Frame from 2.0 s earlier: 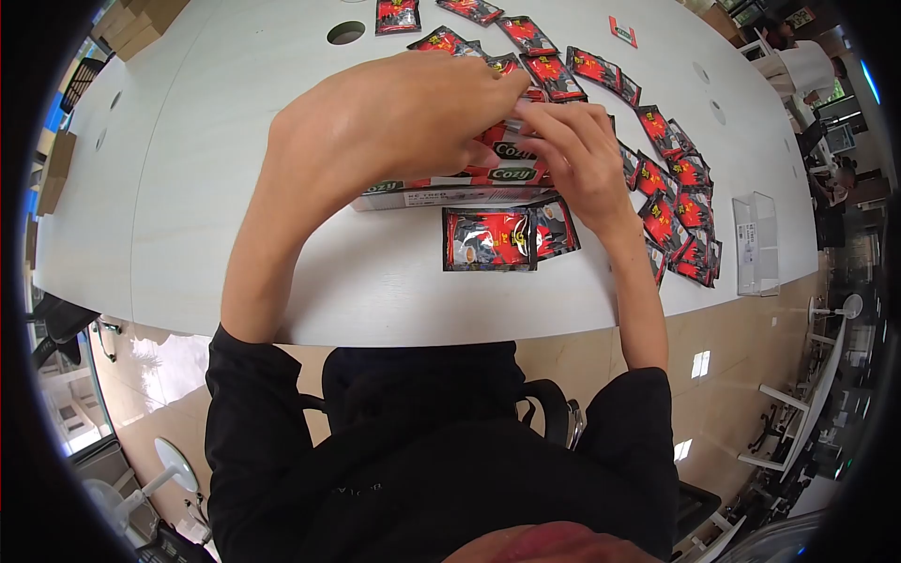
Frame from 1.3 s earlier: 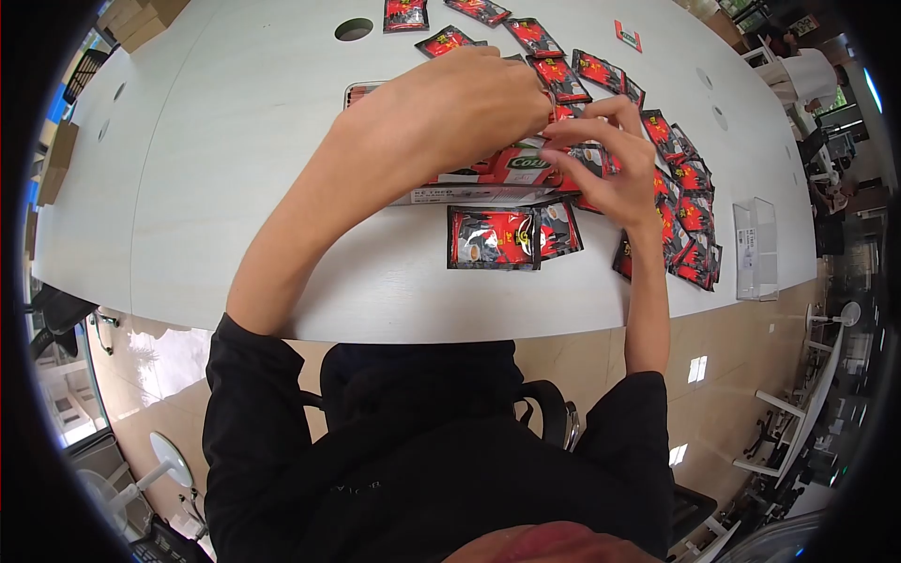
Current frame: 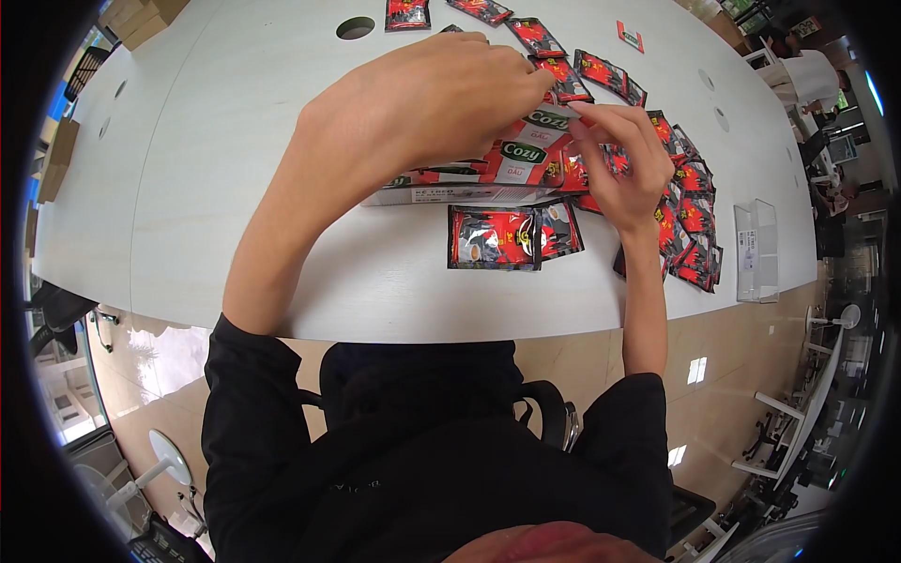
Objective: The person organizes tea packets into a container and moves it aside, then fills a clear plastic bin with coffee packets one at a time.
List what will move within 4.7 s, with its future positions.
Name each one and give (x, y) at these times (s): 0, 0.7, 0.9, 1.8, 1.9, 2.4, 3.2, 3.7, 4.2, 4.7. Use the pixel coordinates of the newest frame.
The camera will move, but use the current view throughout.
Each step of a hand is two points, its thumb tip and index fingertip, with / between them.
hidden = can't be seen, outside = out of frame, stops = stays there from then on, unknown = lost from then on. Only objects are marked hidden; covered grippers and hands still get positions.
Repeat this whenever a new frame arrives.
red and white Cozy tea packet: (631, 37) (631, 37) (631, 37) (630, 31) (632, 33) (632, 15) (585, 106) (582, 127) hidden hidden
left hand: (491, 124)/(518, 82) (499, 126)/(516, 92) (505, 124)/(519, 91) (499, 104)/(512, 67) (501, 96)/(515, 58) (504, 97)/(521, 51) (527, 116)/(586, 75) (518, 112)/(562, 88) (511, 114)/(545, 91) (512, 121)/(575, 90)
right hand: (575, 126)/(576, 105) (609, 90)/(608, 76) (614, 64)/(613, 62) (629, 39)/(625, 45) (630, 40)/(628, 47) (649, 36)/(644, 27) (557, 127)/(565, 110) (566, 129)/(599, 93) (568, 124)/(595, 92) (556, 145)/(559, 115)

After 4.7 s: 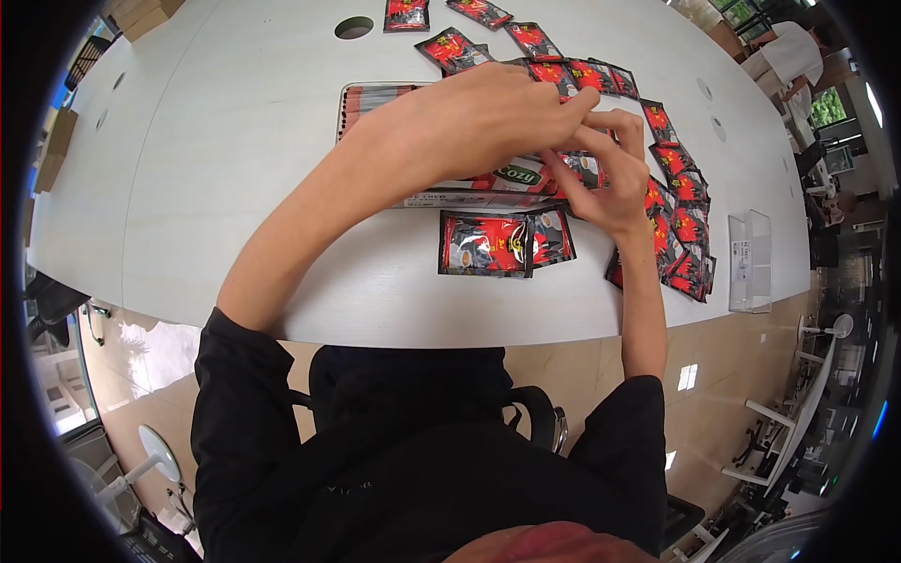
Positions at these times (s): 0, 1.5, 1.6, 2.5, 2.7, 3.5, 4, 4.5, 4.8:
clear container of tea packets: (450, 152) (443, 138) (445, 137) (442, 141) (438, 142) (442, 140) (450, 137) (449, 141) (383, 141)
left hand: (508, 127)/(573, 98) (334, 98)/(350, 108) (337, 106)/(350, 109) (339, 102)/(348, 106) (339, 103)/(350, 111) (334, 99)/(349, 103) (329, 102)/(343, 101) (382, 206)/(359, 83) (347, 230)/(283, 125)
right hand: (551, 153)/(556, 123) (471, 196)/(453, 167) (469, 197)/(454, 175) (465, 194)/(454, 159) (463, 192)/(457, 160) (447, 205)/(417, 183) (474, 193)/(462, 156) (648, 124)/(647, 110) (692, 293)/(704, 279)

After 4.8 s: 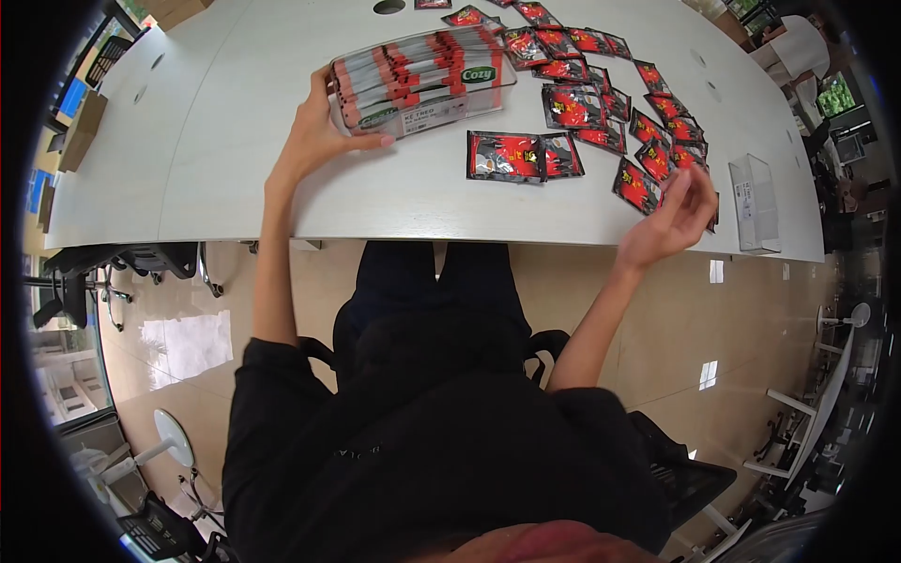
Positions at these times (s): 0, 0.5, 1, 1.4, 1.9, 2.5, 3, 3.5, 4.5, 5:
clear container of tea packets: (420, 82) (376, 93) stops
left hand: (390, 141)/(340, 64) (408, 264)/(383, 254) (461, 255)/(426, 212) (460, 285)/(432, 232) (459, 270)/(451, 223) (456, 285)/(417, 234) (400, 239)/(388, 220) (366, 246)/(355, 237) (482, 248)/(462, 217) (498, 268)/(464, 224)
right hand: (685, 175)/(694, 165) (620, 278)/(628, 274) (490, 290)/(508, 259) (511, 297)/(563, 272) (519, 297)/(573, 286) (504, 290)/(555, 269) (472, 273)/(519, 242) (454, 267)/(469, 248) (525, 298)/(574, 281) (531, 307)/(581, 296)

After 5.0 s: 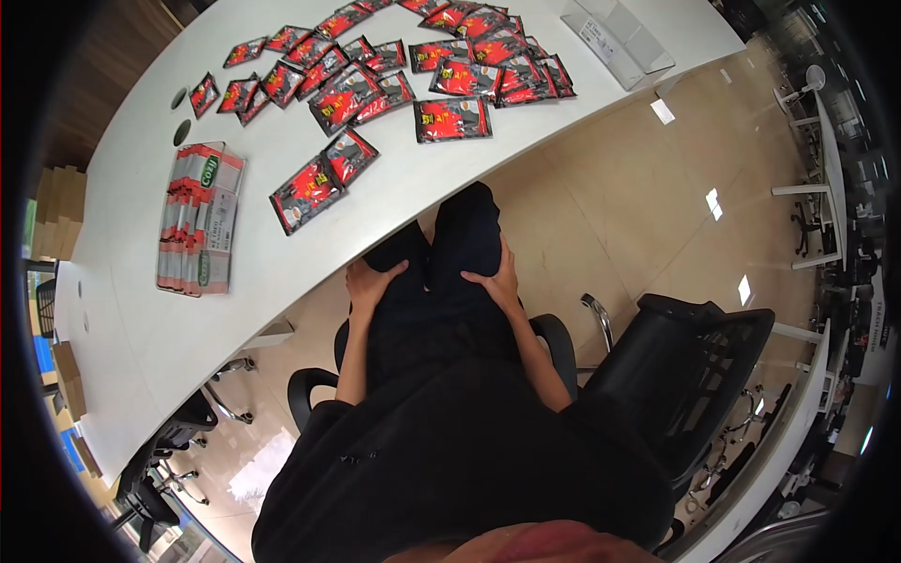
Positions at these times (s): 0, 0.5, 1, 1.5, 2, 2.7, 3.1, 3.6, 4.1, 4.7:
clear plastic bin: (617, 35) (617, 35) (617, 35) (617, 35) (614, 37) (563, 69) (393, 137) (381, 206) (369, 219) (354, 155)
left hand: (406, 264)/(358, 246) (392, 265)/(370, 254) (384, 246)/(371, 238) (386, 248)/(371, 238) (383, 268)/(365, 257) (428, 280)/(420, 261) (372, 200)/(281, 133) (367, 275)/(275, 226) (353, 292)/(274, 250) (327, 217)/(268, 185)
right hand: (461, 276)/(505, 234) (460, 269)/(497, 227) (459, 267)/(493, 226) (550, 205)/(573, 199) (622, 80)/(649, 59) (612, 148)/(628, 144) (469, 200)/(479, 190) (470, 241)/(471, 240) (462, 240)/(460, 228) (434, 174)/(429, 148)

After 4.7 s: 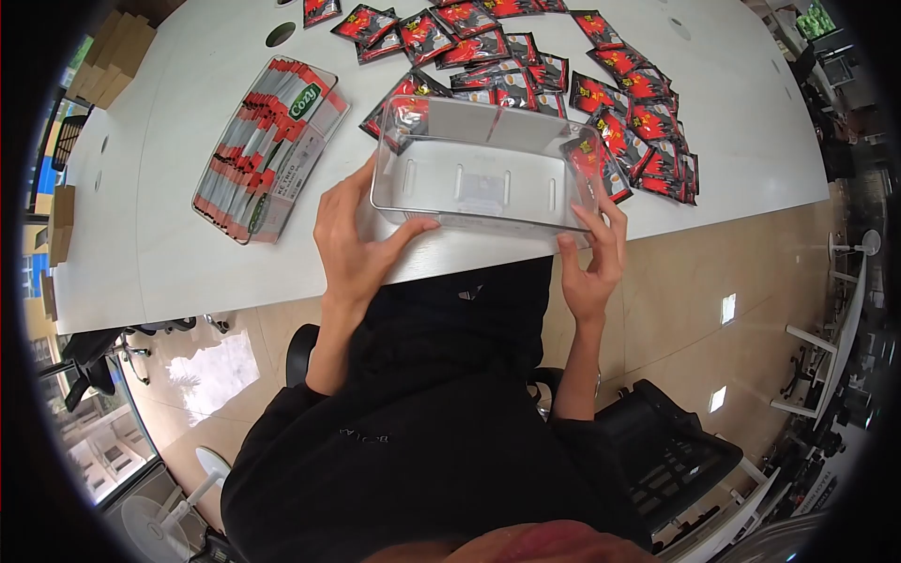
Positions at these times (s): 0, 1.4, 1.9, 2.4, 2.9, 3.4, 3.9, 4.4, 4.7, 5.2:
red and black coffee packet: (490, 82) (467, 124) (459, 111) (432, 107) (432, 109) (432, 109) (432, 109) (432, 109) hidden hidden
stack of red and black coffee packets: (666, 173) (666, 173) (666, 173) (666, 173) (665, 171) (670, 202) (675, 222) (516, 205) (476, 149) (446, 115)
left hand: (430, 222)/(378, 158) (412, 138)/(408, 127) (399, 110)/(380, 83) (427, 142)/(403, 115) (551, 279)/(559, 262) (550, 278)/(553, 262) (561, 310)/(577, 274) (523, 240)/(532, 221) (451, 176)/(445, 129) (426, 130)/(406, 83)
right hand: (558, 232)/(569, 207) (489, 142)/(509, 121) (465, 113)/(471, 83) (458, 140)/(461, 92) (671, 163)/(716, 177) (670, 196)/(703, 205) (685, 233)/(710, 236) (550, 223)/(605, 193) (471, 179)/(500, 117) (456, 142)/(475, 101)

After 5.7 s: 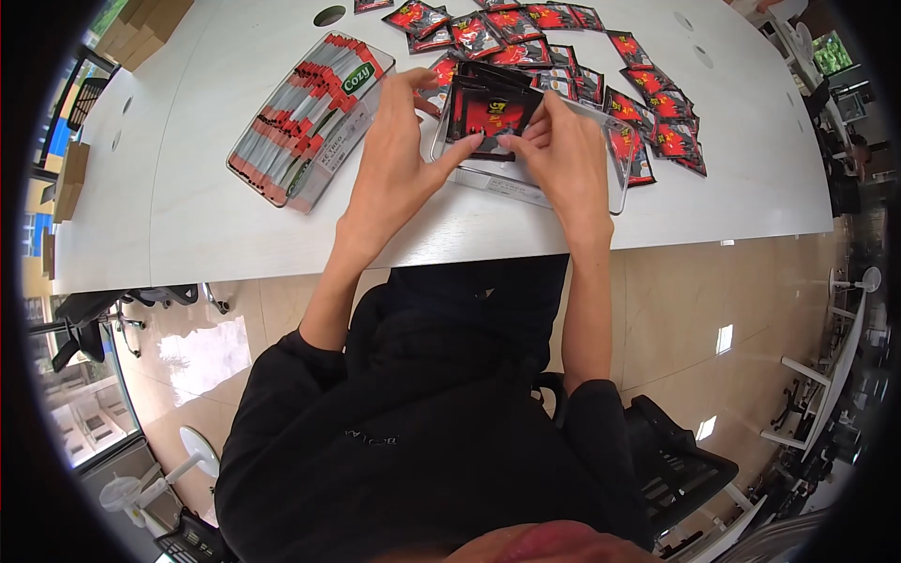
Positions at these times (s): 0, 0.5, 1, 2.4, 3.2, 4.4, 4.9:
red and black coffee packet: (631, 155) (631, 155) (630, 157) (493, 137) stops
small bunch of red and black coffee packets: (679, 146) (679, 146) (679, 146) (679, 146) (667, 154) (637, 223) (640, 205)
left hand: (475, 143)/(437, 76) (476, 185)/(424, 142) (569, 272)/(565, 259) (461, 153)/(427, 113) (506, 225)/(466, 235) (614, 254)/(623, 251) (631, 242)/(645, 256)
right hand: (511, 142)/(537, 125) (548, 163)/(580, 117) (623, 176)/(650, 163) (523, 150)/(537, 118) (667, 158)/(686, 141) (634, 238)/(657, 240) (640, 217)/(660, 192)

